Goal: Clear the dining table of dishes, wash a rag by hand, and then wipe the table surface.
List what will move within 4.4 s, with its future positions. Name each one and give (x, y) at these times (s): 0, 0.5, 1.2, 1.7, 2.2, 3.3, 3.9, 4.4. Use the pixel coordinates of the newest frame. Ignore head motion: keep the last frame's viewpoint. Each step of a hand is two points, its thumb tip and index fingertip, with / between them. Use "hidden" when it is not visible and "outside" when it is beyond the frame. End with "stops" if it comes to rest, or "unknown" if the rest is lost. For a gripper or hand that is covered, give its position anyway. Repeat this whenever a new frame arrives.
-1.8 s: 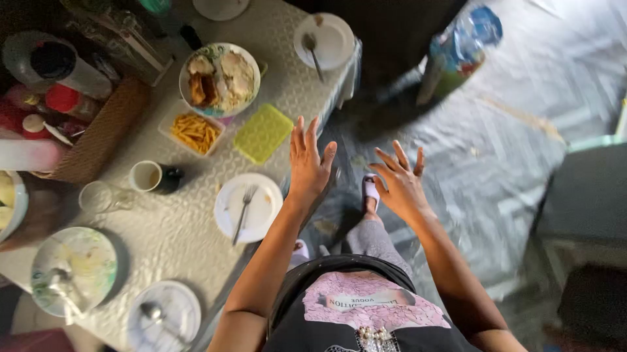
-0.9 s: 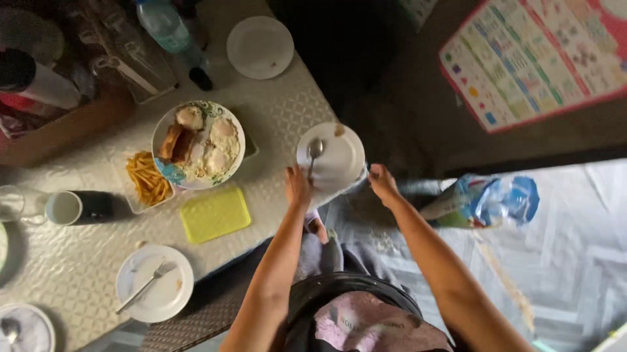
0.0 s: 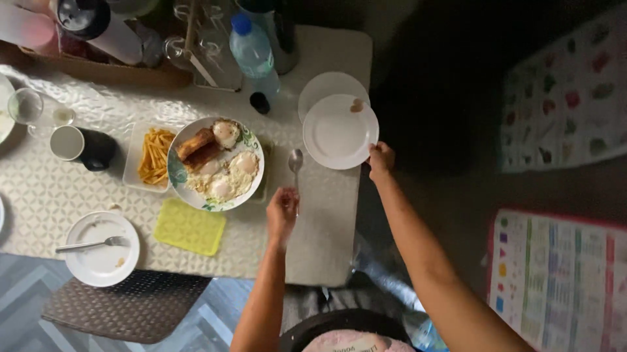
white plate with brown stain: (341, 131) (337, 111) (336, 149) (241, 257) (158, 274) (97, 243) (15, 222) outside
metal spoon: (296, 174) (305, 160) (216, 218) (110, 286) (106, 239) outside outside outside
metal fork: (93, 244) (93, 244) (93, 244) (93, 244) (108, 240) hidden hidden outside
left hand: (294, 195)/(294, 193) (308, 185)/(302, 179) (217, 238)/(215, 229) (120, 290)/(112, 286) (99, 240)/(103, 237) (1, 239)/outside outside outside
right hand: (369, 142)/(367, 144) (364, 122)/(366, 115) (369, 152)/(371, 142) (294, 245)/(295, 236) (218, 259)/(220, 248) (156, 243)/(167, 237) (85, 222)/(97, 209) (23, 210)/(37, 200)

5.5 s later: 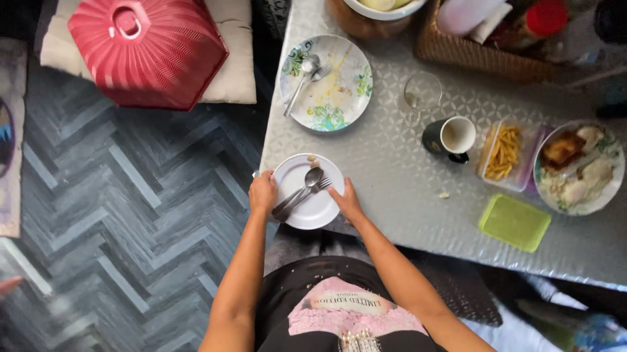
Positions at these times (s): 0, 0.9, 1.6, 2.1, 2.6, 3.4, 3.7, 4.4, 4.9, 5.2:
white plate with brown stain: (309, 191) (333, 95) (316, 72) (315, 72) (315, 72) (318, 84) (332, 99) (388, 176) (513, 350) outside
green floral plate: (326, 83) (326, 83) (326, 83) (326, 83) (326, 83) (321, 88) (334, 101) (382, 168) (500, 330) outside
metal spoon: (301, 190) (301, 190) (301, 190) (301, 190) (301, 190) (312, 83) (326, 94) (377, 164) (509, 331) outside
metal fork: (308, 195) (308, 195) (308, 195) (308, 195) (308, 195) (312, 103) (332, 113) (382, 190) outside outside
metal spoon: (298, 196) hidden hidden hidden hidden hidden hidden (387, 185) outside outside
large metal spoon: (302, 82) (302, 46) (317, 77) (351, 59) (346, 67) (342, 76) (357, 83) (419, 162) outside outside
metal fork: (310, 80) hidden hidden hidden hidden hidden hidden (402, 183) outside outside
black mug with white interior: (451, 137) (451, 137) (451, 137) (451, 137) (443, 122) (439, 132) (435, 161) (482, 322) outside outside
clear drinking glass: (420, 95) (420, 95) (420, 95) (420, 95) (410, 102) (405, 138) (396, 170) (426, 302) outside outside
left hand: (273, 176)/(272, 171) (294, 66)/(292, 59) (310, 93)/(314, 82) (347, 80)/(342, 73) (394, 98)/(399, 83) (294, 51)/(292, 32) (300, 72)/(306, 62) (358, 156)/(371, 141) (511, 330)/(523, 326) outside
right hand: (327, 189)/(333, 182) (352, 113)/(367, 107) (338, 102)/(358, 93) (446, 168)/(464, 161) (399, 138)/(409, 129) (408, 146)/(415, 151) (401, 180)/(408, 181) (428, 321)/(438, 319) outside outside

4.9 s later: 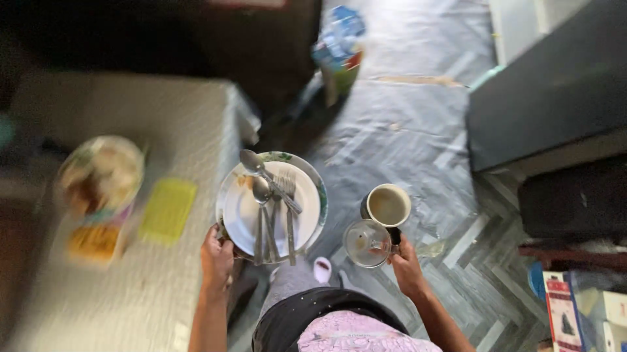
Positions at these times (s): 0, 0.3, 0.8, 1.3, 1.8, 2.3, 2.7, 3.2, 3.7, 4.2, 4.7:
white plate with brown stain: (271, 210) (350, 122) outside outside outside outside outside outside outside outside outside
green floral plate: (272, 207) (355, 115) outside outside outside outside outside outside outside outside outside
metal spoon: (260, 211) (354, 103) outside outside outside outside outside outside outside outside outside
metal fork: (290, 215) (377, 120) outside outside outside outside outside outside outside outside outside
metal spoon: (268, 225) (346, 131) outside outside outside outside outside outside outside outside outside
large metal spoon: (266, 178) (359, 91) outside outside outside outside outside outside outside outside outside
metal fork: (276, 203) (357, 118) outside outside outside outside outside outside outside outside outside
black mug with white interior: (386, 206) (453, 137) (527, 20) outside outside outside outside outside outside outside outside
clear drinking glass: (367, 242) (421, 168) (489, 50) outside outside outside outside outside outside outside outside
left hand: (231, 238)/(230, 222) (314, 126)/(315, 116) outside outside outside outside outside outside outside outside outside
right hand: (387, 252)/(384, 236) (439, 180)/(437, 161) (497, 57)/(500, 49) outside outside outside outside outside outside outside outside

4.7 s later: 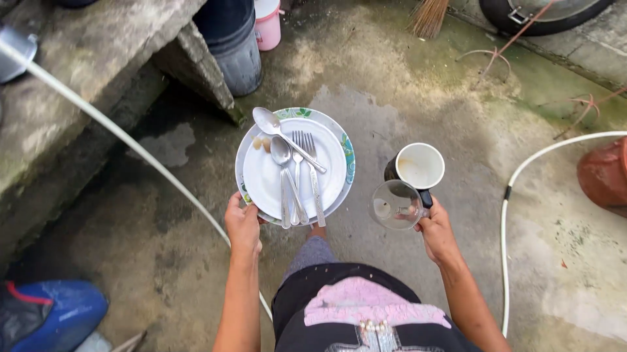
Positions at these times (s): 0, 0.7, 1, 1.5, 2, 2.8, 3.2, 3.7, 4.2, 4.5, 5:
white plate with brown stain: (295, 169) outside outside outside outside outside outside outside hidden hidden hidden
green floral plate: (296, 166) outside outside outside outside outside outside outside hidden hidden hidden
metal spoon: (283, 174) outside outside outside outside outside outside hidden hidden hidden hidden
metal fork: (313, 178) outside outside outside outside outside hidden hidden hidden hidden hidden
metal spoon: (293, 188) outside outside outside outside hidden hidden hidden hidden hidden hidden
large metal spoon: (285, 137) outside outside outside outside outside outside hidden hidden hidden hidden
metal fork: (298, 170) outside outside outside hidden hidden hidden hidden hidden hidden hidden
black mug with white interior: (416, 167) outside outside outside outside outside outside hidden hidden hidden hidden
clear drinking glass: (396, 204) outside outside outside outside outside hidden hidden hidden hidden hidden
left hand: (256, 197)/(249, 185) outside outside outside outside outside outside outside (309, 41)/(306, 49) (311, 79)/(312, 86) (377, 172)/(381, 180)
right hand: (410, 207)/(410, 199) outside outside outside outside outside outside outside outside (254, 28)/(249, 29) (321, 169)/(323, 175)

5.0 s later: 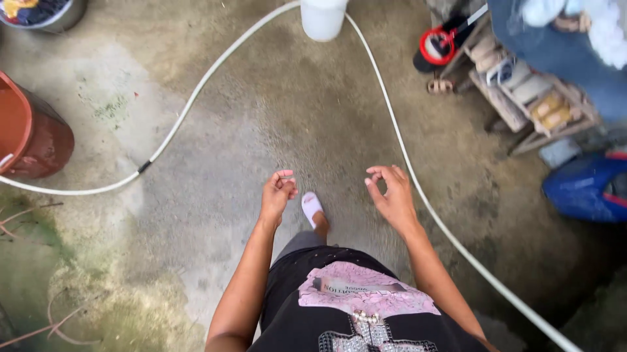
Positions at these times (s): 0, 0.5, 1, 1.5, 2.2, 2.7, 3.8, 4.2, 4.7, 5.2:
left hand: (292, 180)/(291, 171) (250, 33)/(251, 26) outside outside outside outside outside outside outside outside
right hand: (368, 179)/(370, 169) (338, 25)/(336, 16) outside outside outside outside outside outside outside outside

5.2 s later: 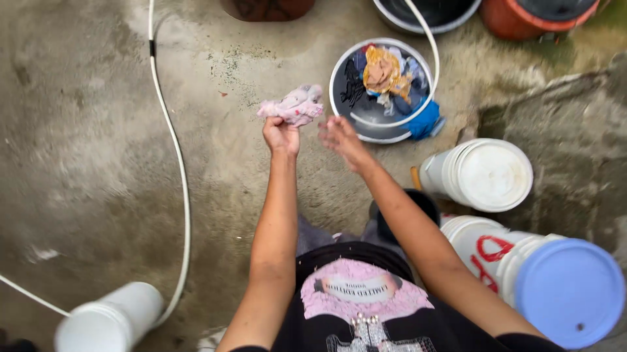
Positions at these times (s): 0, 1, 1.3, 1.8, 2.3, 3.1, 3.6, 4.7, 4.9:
pink patterned rag: (293, 107) (315, 91) (316, 95) (315, 99) (315, 102) (306, 91) (309, 83) (80, 153) (28, 253)
left hand: (279, 119)/(277, 105) (311, 99)/(310, 88) (314, 100)/(312, 92) (312, 97)/(314, 94) (313, 103)/(317, 104) (296, 97)/(299, 95) (300, 74)/(305, 78) (76, 171)/(43, 176) (73, 239)/(36, 246)
right hand: (331, 123)/(325, 120) (346, 80)/(336, 79) (343, 87)/(337, 89) (340, 98)/(337, 101) (335, 99)/(333, 104) (304, 88)/(309, 88) (318, 70)/(316, 72) (97, 148)/(98, 142) (52, 247)/(52, 242)

